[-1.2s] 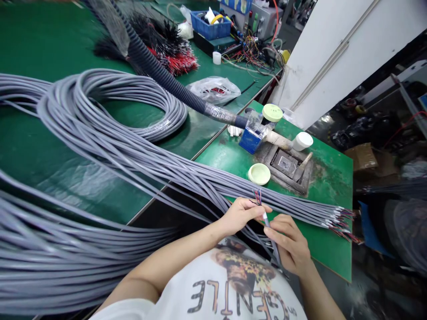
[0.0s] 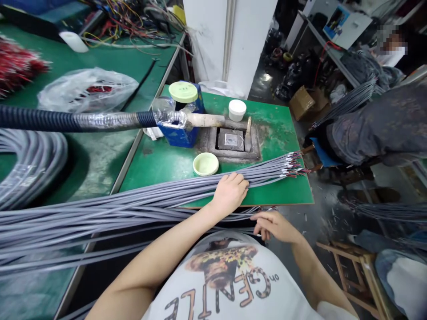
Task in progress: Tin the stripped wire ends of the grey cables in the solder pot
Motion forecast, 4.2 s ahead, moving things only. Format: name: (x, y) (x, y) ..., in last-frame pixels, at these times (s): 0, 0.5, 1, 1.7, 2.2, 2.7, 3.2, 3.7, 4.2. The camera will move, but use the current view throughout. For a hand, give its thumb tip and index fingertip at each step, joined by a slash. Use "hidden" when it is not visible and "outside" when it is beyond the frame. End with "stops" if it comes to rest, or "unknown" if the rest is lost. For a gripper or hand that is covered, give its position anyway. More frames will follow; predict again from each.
grey cable with stripped wire ends: hidden (265, 186) (244, 199) (242, 196) (238, 184) (249, 190) (251, 187) (262, 172) (264, 174)
left hand: (248, 189)/(248, 187) (244, 205)/(245, 201) (241, 193)/(236, 197) (225, 180)/(225, 184) (218, 181)/(219, 184) (222, 195)/(223, 197) (205, 200)/(208, 199) (207, 200)/(211, 197) (208, 200)/(211, 198)
right hand: (257, 220)/(250, 219) (267, 196)/(257, 194) (242, 202)/(243, 210) (237, 200)/(232, 185) (227, 182)/(222, 182) (210, 157)/(221, 164) (208, 158)/(213, 162) (237, 136)/(244, 141) (241, 137)/(244, 141)

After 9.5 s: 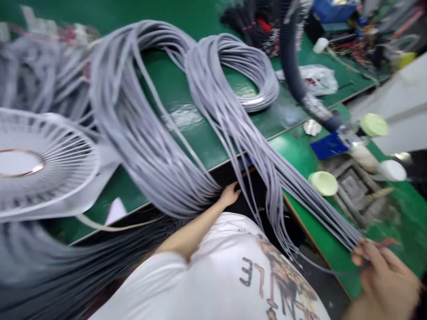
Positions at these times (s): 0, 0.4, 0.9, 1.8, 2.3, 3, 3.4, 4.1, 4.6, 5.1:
grey cable with stripped wire ends: (342, 273) (353, 248) (353, 245) (351, 255) (326, 254) (329, 256) (328, 249) (332, 255) (331, 251) (325, 249)
left hand: (244, 189)/(243, 185) (306, 227)/(305, 222) (356, 224)/(347, 226) (362, 246)/(357, 245) (346, 249)/(342, 251) (339, 234)/(332, 241) (332, 227)/(325, 227) (334, 237)/(325, 235) (331, 236)/(320, 232) (327, 231)/(321, 231)
right hand: (366, 244)/(366, 252) (345, 233)/(340, 221) (343, 238)/(340, 225) (354, 237)/(356, 227) (346, 229)/(345, 227) (354, 232)/(343, 222) (344, 218)/(334, 219) (350, 216)/(341, 220) (339, 222)/(336, 223) (361, 224)/(352, 222)

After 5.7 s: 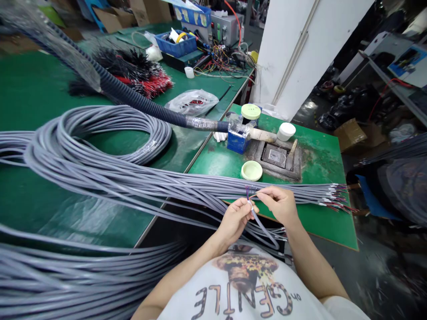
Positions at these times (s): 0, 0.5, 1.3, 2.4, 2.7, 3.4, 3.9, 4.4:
grey cable with stripped wire ends: (260, 224) (260, 216) (297, 189) (291, 167) (289, 164) (310, 157) (305, 160) (284, 212)
left hand: (252, 204)/(252, 206) (249, 193)/(252, 197) (255, 192)/(259, 177) (234, 185)/(235, 178) (234, 185)/(235, 178) (233, 185)/(234, 177) (234, 184)/(235, 177) (239, 190)/(244, 194)
right hand: (258, 194)/(257, 197) (259, 216)/(249, 210) (290, 186)/(280, 182) (263, 154)/(260, 156) (262, 153)/(259, 156) (294, 141)/(291, 143) (291, 142)/(289, 146) (269, 200)/(260, 196)

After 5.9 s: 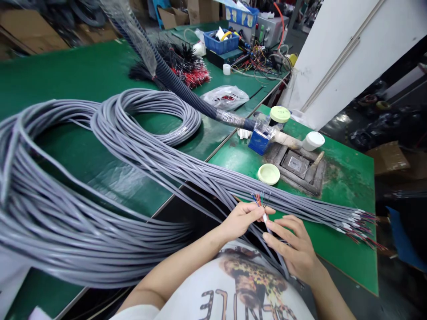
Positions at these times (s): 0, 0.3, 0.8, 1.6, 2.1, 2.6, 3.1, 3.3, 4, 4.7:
grey cable with stripped wire ends: (270, 233) (275, 233) (295, 236) (290, 278) (298, 279) (293, 271) (316, 289) hidden hidden hidden
grey cable with stripped wire ends: hidden hidden hidden hidden hidden hidden hidden hidden (339, 283) (293, 252)
left hand: (265, 209)/(270, 220) (269, 207)/(276, 214) (292, 207)/(287, 205) (288, 242)/(285, 242) (292, 244)/(286, 244) (286, 236)/(282, 238) (284, 227)/(288, 222) (293, 231)/(297, 220) unknown
right hand: (279, 243)/(263, 237) (285, 246)/(269, 241) (290, 222)/(285, 229) (283, 249)/(280, 249) (295, 245)/(293, 252) (290, 239)/(286, 244) (334, 296)/(329, 298) (312, 296)/(305, 292) (366, 280)/(336, 257) (289, 246)/(279, 247)

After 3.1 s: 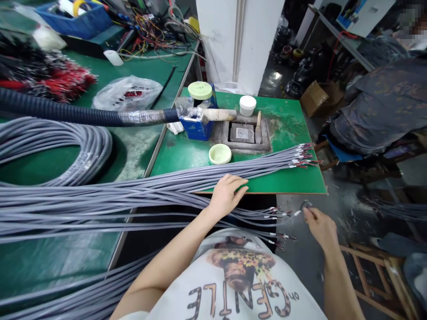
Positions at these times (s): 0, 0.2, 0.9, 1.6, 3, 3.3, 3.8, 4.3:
grey cable with stripped wire ends: hidden hidden (296, 201) (260, 202) (259, 195) (260, 195) (265, 196) (273, 197)
left hand: (248, 189)/(251, 182) (260, 187)/(260, 177) unknown
right hand: (304, 210)/(303, 213) (292, 220)/(288, 221) (308, 187)/(290, 185) (257, 200)/(251, 205) (256, 181)/(253, 183) (253, 183)/(252, 187) (259, 181)/(258, 186) (264, 179)/(265, 185)

